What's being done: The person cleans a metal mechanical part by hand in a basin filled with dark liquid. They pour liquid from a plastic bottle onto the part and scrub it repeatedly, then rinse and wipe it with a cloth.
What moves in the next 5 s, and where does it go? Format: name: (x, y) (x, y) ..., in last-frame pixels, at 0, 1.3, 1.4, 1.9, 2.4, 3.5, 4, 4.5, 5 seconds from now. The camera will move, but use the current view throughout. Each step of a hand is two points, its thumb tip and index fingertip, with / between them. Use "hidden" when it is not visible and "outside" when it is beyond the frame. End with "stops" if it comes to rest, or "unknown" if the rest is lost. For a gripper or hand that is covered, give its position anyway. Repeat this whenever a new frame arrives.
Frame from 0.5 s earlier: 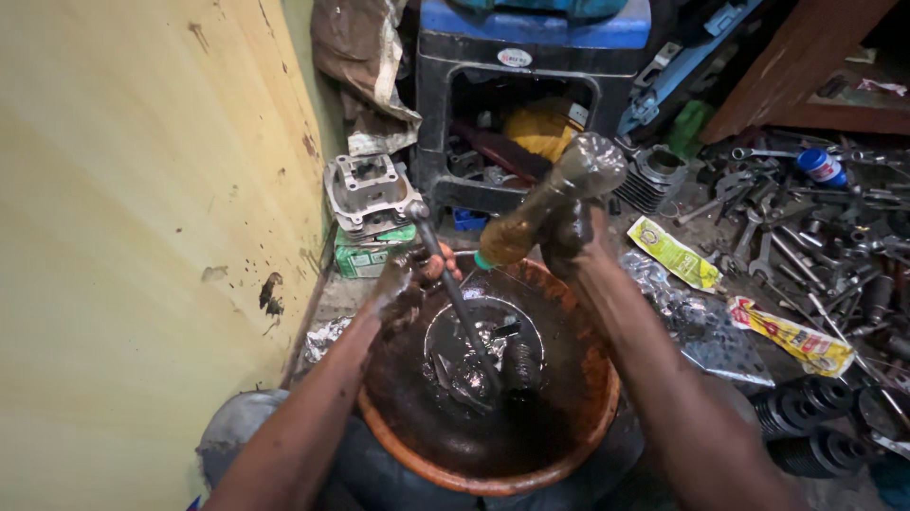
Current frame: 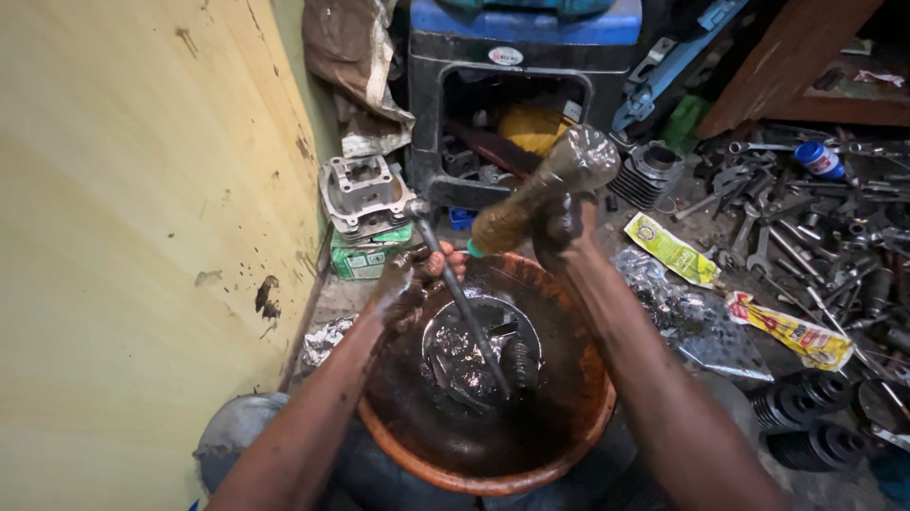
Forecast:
long metal rod with eyelet end: (462, 302) (438, 260) (428, 249) (422, 252) (416, 247) (405, 253) stops
plastic bottle with green cap: (545, 190) (527, 209) (541, 218) (543, 218) (548, 232) (573, 224) stops
left hand: (445, 256)/(448, 250) (409, 219)/(408, 224) (413, 219)/(405, 229) (404, 217)/(372, 233) (378, 219)/(379, 226) (370, 233)/(369, 234) (369, 231)/(364, 229) (365, 232)/(360, 230) (359, 228)/(360, 231)
right hand: (550, 183)/(545, 182) (558, 190)/(530, 194) (560, 196)/(533, 200) (560, 206)/(540, 209) (559, 215)/(543, 215) (586, 213)/(577, 210) (584, 207)/(575, 204) stops

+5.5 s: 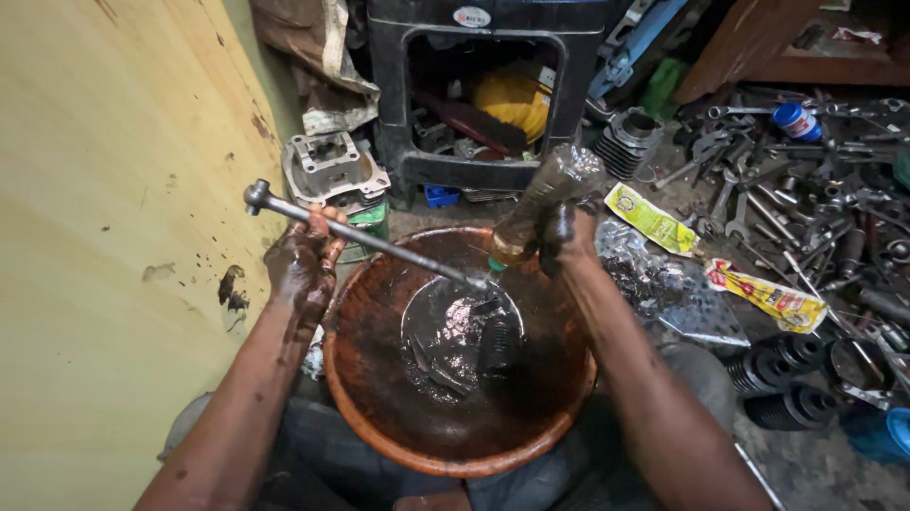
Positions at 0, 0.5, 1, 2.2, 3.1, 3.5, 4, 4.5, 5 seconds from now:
long metal rod with eyelet end: (368, 240) (361, 238) (359, 238) (354, 230) (359, 233) (358, 231) (360, 233) (400, 232) (337, 208)
plastic bottle with green cap: (543, 204) (541, 213) (535, 214) (534, 213) (533, 218) (539, 216) (536, 210) (503, 209) (400, 171)
left hand: (317, 210)/(319, 205) (308, 207)/(309, 197) (306, 206)/(308, 195) (309, 196)/(303, 200) (305, 202)/(305, 198) (304, 198)/(304, 199) (311, 198)/(311, 201) (403, 205)/(389, 187) (331, 183)/(323, 173)
right hand: (549, 191)/(541, 189) (543, 199)/(535, 195) (542, 197)/(533, 196) (544, 201)/(534, 202) (537, 210)/(528, 211) (540, 207)/(533, 207) (539, 205)/(529, 205) (516, 184)/(493, 195) (437, 153)/(408, 169)

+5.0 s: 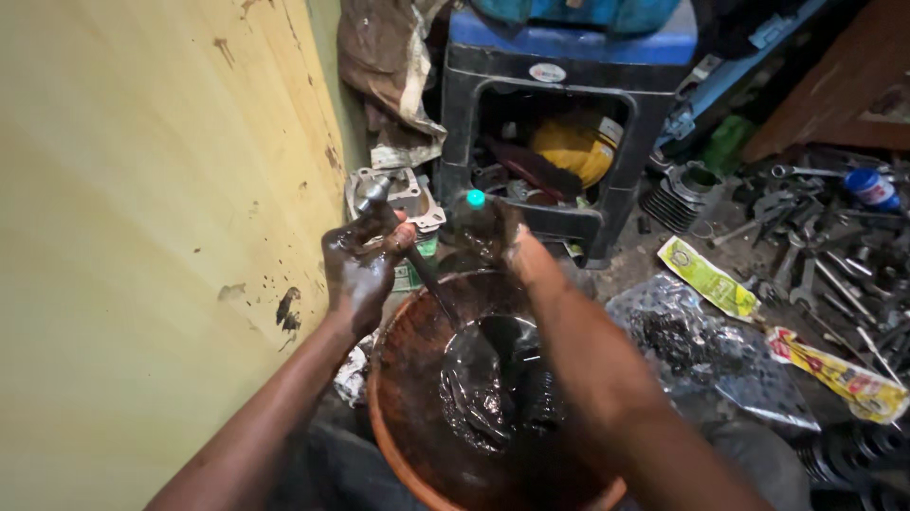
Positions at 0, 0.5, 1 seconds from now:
long metal rod with eyelet end: (414, 255) (423, 271) (483, 252)
left hand: (412, 232)/(404, 221) (366, 224)/(402, 216) (481, 226)/(477, 210)
right hand: (499, 201)/(469, 213) (480, 247)/(479, 258) (533, 289)/(547, 269)

